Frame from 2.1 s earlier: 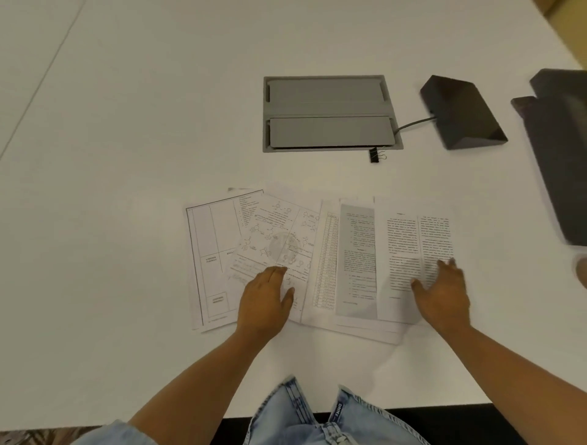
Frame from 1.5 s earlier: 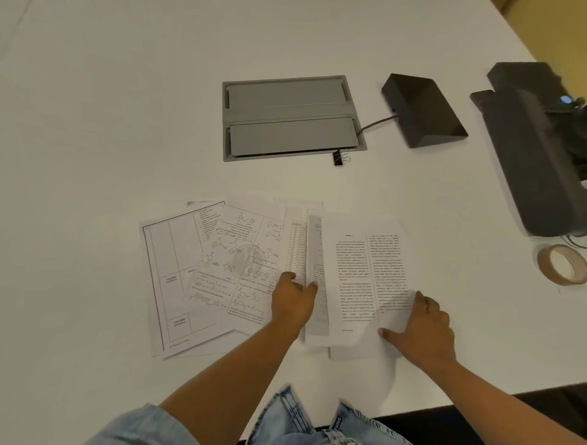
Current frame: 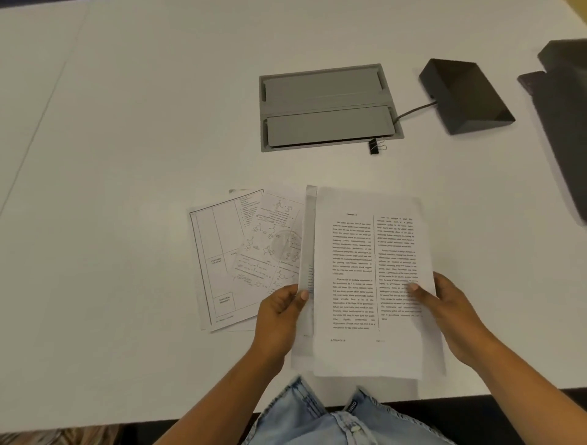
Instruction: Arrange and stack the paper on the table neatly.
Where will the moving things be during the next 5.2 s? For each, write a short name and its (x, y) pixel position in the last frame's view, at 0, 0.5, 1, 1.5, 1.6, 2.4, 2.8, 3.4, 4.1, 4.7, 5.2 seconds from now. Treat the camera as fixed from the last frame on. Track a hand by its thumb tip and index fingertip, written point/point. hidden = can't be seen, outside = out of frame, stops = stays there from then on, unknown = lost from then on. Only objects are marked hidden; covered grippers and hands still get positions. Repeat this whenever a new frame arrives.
stack of printed papers: (369, 280) (365, 274) (373, 268) (362, 267) (358, 268) (355, 280) (344, 273) (361, 259) (305, 244) (301, 214) (311, 209)
bordered timetable sheet: (225, 260) (225, 260) (227, 254) (206, 260) (209, 265) (205, 269) (157, 266) (280, 254) hidden hidden hidden
left hand: (306, 294)/(313, 289) (257, 282)/(250, 284) (235, 297)/(197, 296) (176, 294)/(170, 291) (181, 298)/(181, 293) (185, 276)/(180, 271) (119, 278)/(113, 266) (235, 259)/(231, 238) (262, 252)/(257, 234) (252, 226)/(255, 219) (267, 240)/(263, 221)
right hand: (410, 281)/(408, 268) (404, 275)/(398, 269) (410, 271)/(404, 263) (396, 272)/(394, 264) (392, 271)/(391, 264) (390, 281)/(386, 273) (376, 271)/(380, 267) (354, 254)/(349, 252) (350, 239)/(339, 232) (354, 229)/(345, 214) (340, 240)/(340, 218)

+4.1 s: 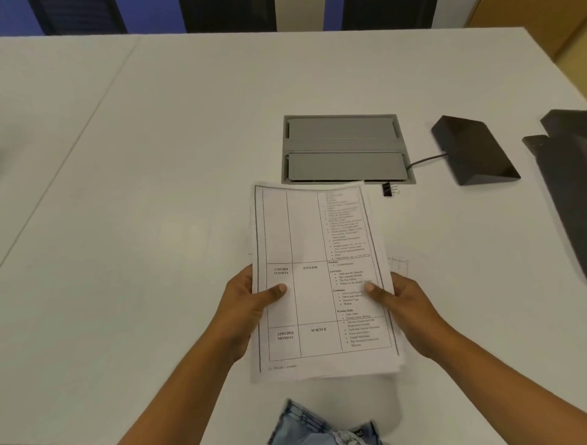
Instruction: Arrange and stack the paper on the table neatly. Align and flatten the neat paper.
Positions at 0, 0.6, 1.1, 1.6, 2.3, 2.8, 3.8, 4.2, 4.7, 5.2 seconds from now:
stack of printed papers: (325, 280) (325, 252) (334, 248) (331, 281) (322, 271) (264, 288) (231, 290) (203, 303) (201, 294) (221, 292)
sheet with tabular list: (399, 268) (399, 268) (399, 268) (399, 268) (399, 268) (379, 305) (338, 280) (316, 272) (316, 272) (371, 291)
left hand: (285, 284)/(281, 266) (279, 260)/(283, 254) (290, 273)/(289, 256) (296, 284)/(288, 268) (281, 291)/(281, 278) (228, 308)/(233, 303) (196, 314)/(203, 309) (168, 326)/(175, 322) (167, 317)/(173, 311) (190, 312)/(195, 308)
right hand: (368, 280)/(356, 271) (374, 271)/(365, 256) (359, 280)/(359, 259) (355, 295)/(360, 271) (368, 306)/(357, 292) (397, 312)/(428, 311) (361, 297)/(361, 295) (325, 297)/(364, 299) (323, 304)/(343, 301) (400, 315)/(415, 315)

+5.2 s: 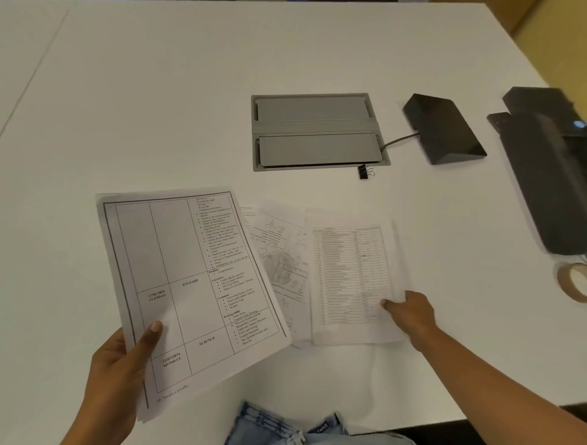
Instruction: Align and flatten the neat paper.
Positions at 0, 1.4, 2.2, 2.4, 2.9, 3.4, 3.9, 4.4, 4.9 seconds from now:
stack of printed papers: (194, 295) (249, 271) (240, 278) (239, 280) (229, 286) (207, 290) (192, 300) (194, 301) (203, 297)
sheet with tabular list: (352, 277) (419, 255) (552, 166) (527, 173) (382, 305) (346, 304) (330, 288) (332, 294) (330, 294)
left hand: (159, 322)/(165, 316) (217, 295)/(223, 289) (209, 301)/(213, 292) (206, 305)/(209, 295) (200, 312)/(202, 300) (177, 318)/(178, 308) (164, 331)/(166, 323) (165, 331)/(168, 321) (172, 325)/(177, 317)
right hand: (381, 299)/(395, 296) (436, 291)/(438, 284) (568, 215)/(561, 209) (514, 253)/(517, 235) (402, 353)/(411, 349) (413, 298)/(402, 295) (384, 263)/(380, 255) (366, 292)/(383, 262) (362, 297)/(376, 269)

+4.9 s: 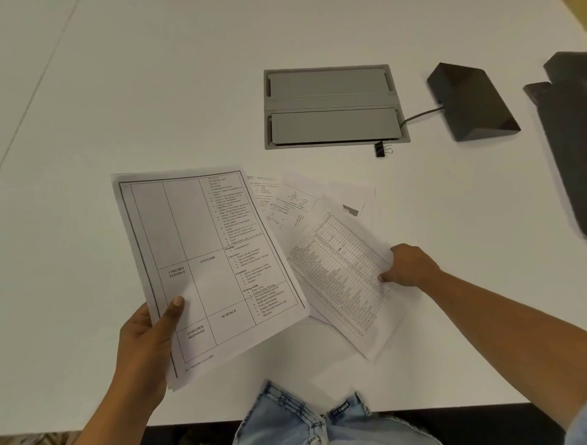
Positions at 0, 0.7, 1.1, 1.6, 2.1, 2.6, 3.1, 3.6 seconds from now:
stack of printed papers: (211, 271) (221, 257) (300, 236) (321, 222) (325, 204) (327, 220) (372, 253) (408, 279)
sheet with tabular list: (341, 275) (394, 214) (316, 231) hidden hidden hidden hidden hidden
sheet with chemistry diagrams: (289, 206) (289, 206) (289, 206) (289, 206) (289, 206) (289, 206) (289, 206) (290, 245)
left hand: (180, 296)/(185, 289) (190, 281)/(194, 275) (248, 254)/(262, 248) (264, 260)/(264, 229) (284, 209)/(268, 186) (292, 215)/(285, 203) (280, 248)/(262, 235) (275, 266)/(240, 251)
right hand: (374, 279)/(391, 252) (437, 242)/(424, 231) (371, 249)/(363, 232) (368, 276)/(362, 239) (351, 229)/(359, 193) (344, 239)/(350, 210) (409, 273)/(405, 268) (446, 307)/(439, 298)

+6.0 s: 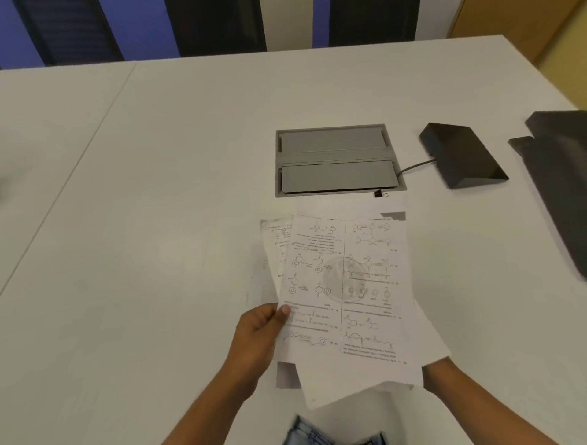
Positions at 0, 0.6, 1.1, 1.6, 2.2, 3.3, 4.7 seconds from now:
stack of printed papers: hidden (341, 298) (342, 253) (348, 282) (361, 297) (404, 320) (373, 325)
sheet with eye diagrams: hidden hidden hidden hidden (277, 263) (283, 280) (231, 297)
left hand: (288, 307)/(301, 314) (304, 287)/(300, 275) (315, 273)/(294, 253) (316, 290)/(313, 280) (317, 292)/(314, 282) (261, 298)/(257, 301) (196, 306)/(202, 300)

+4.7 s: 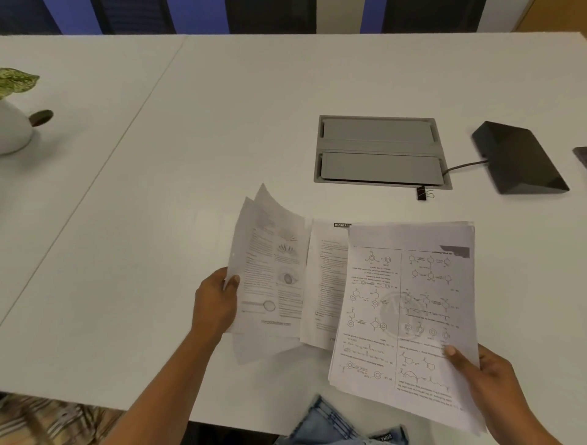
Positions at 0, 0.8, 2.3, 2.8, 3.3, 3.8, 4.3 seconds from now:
stack of printed papers: (408, 319) (407, 296) (395, 233) (364, 211) (388, 243) (379, 246) (387, 290)
sheet with eye diagrams: (271, 271) (304, 273) hidden hidden hidden hidden hidden
left hand: (235, 275)/(240, 271) (254, 282)/(258, 276) (346, 249)/(353, 238) (335, 232)/(333, 216) (352, 244)/(348, 228) (346, 246)/(346, 231) (354, 286)/(351, 279)
right hand: (446, 346)/(442, 344) (419, 319)/(414, 312) (408, 272)/(408, 250) (429, 277)/(416, 257) (398, 259)/(409, 234) (411, 274)/(408, 266) (397, 307)/(399, 292)

